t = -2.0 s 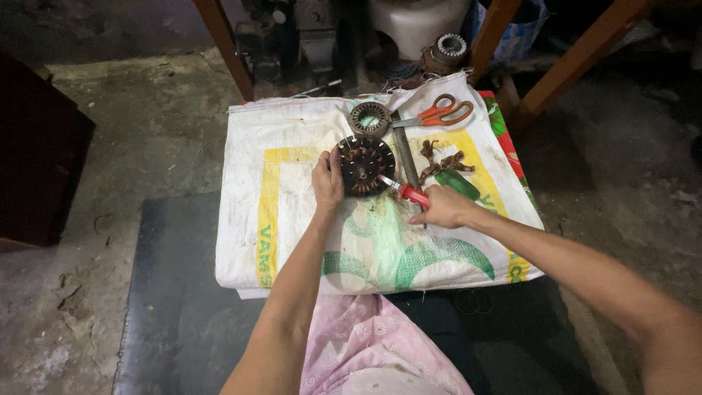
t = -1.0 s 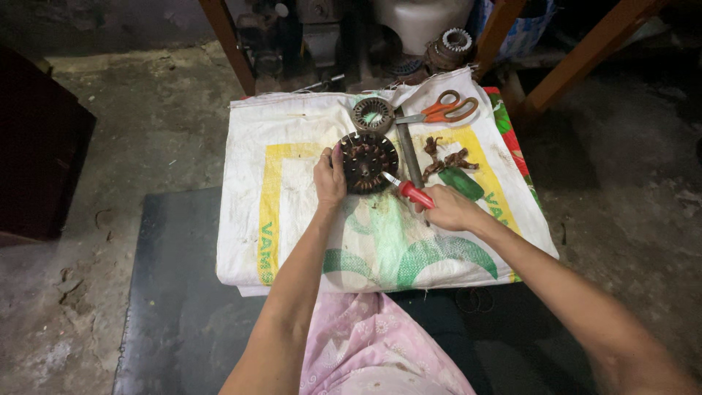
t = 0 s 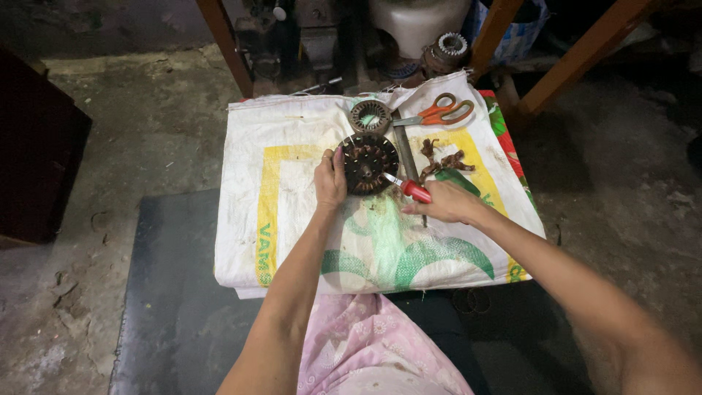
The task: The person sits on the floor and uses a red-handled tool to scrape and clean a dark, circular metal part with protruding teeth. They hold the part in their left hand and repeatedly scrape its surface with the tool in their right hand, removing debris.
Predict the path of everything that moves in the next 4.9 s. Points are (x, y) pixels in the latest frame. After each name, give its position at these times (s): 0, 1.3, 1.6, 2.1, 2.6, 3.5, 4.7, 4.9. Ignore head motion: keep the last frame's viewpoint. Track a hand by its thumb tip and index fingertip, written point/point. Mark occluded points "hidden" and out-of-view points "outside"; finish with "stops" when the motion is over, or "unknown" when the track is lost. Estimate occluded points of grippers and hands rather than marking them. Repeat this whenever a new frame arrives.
right hand: (406, 213)/(434, 204) (419, 215)/(437, 205) (415, 197)/(432, 194) (440, 211)/(427, 211) (432, 209)/(423, 210) (426, 197)/(432, 196) (433, 211)/(429, 206) (439, 209)/(424, 203)

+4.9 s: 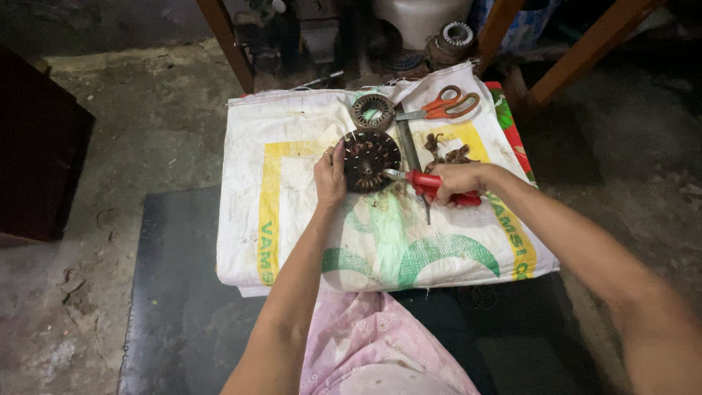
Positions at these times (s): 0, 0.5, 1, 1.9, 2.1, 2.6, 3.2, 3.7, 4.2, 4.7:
red-handled pliers: (424, 183) (419, 190) (426, 193) (422, 190) (420, 190) (420, 190) (423, 178) (414, 171) (428, 187) (424, 187)
right hand: (443, 206)/(428, 200) (439, 203)/(431, 182) (441, 210)/(433, 210) (427, 205)/(434, 186) (409, 215)/(442, 208) (411, 221)/(439, 204) (422, 203)/(437, 199) (421, 186)/(434, 183) (452, 208)/(436, 206) (438, 200)/(434, 200)

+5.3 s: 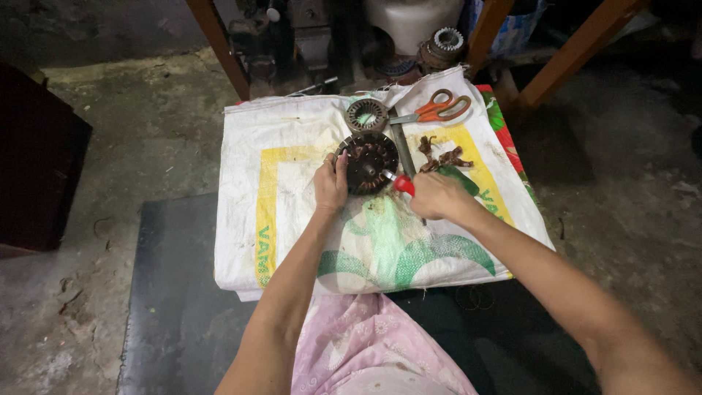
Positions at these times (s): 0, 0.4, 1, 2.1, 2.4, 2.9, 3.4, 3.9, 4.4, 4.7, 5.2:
red-handled pliers: (408, 187) (410, 182) (407, 167) (418, 198) (422, 197) (421, 191) (422, 185) (425, 185) (424, 187) stops
right hand: (425, 201)/(429, 203) (429, 195)/(434, 197) (420, 176)/(427, 178) (420, 215)/(429, 213) (422, 215)/(428, 211) (426, 210)/(431, 209) (421, 200)/(430, 188) (423, 189)/(432, 202) (428, 198)/(434, 189) (444, 210)/(432, 208) (441, 207)/(428, 205)

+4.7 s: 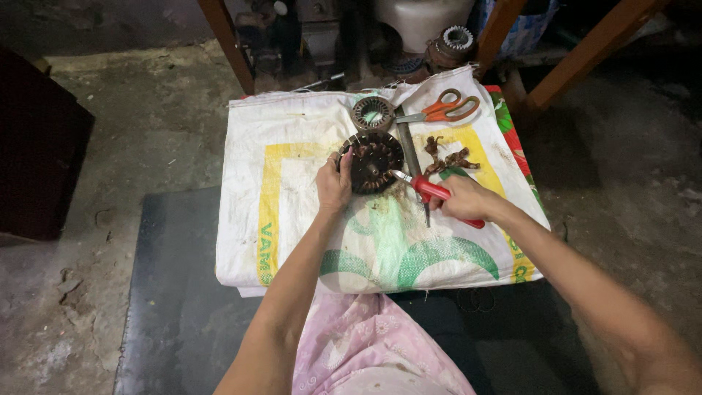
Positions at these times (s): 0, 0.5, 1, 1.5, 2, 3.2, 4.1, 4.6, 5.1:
red-handled pliers: (429, 191) (426, 192) (419, 179) (426, 180) (432, 180) (434, 184) (430, 192) (428, 196) (424, 193)
right hand: (449, 211)/(436, 210) (446, 208)/(432, 206) (443, 189)/(444, 194) (440, 191)/(433, 195) (457, 197)/(443, 193) (457, 198)/(434, 199) (450, 212)/(439, 211) (446, 216)/(437, 215) (438, 210)/(436, 210)

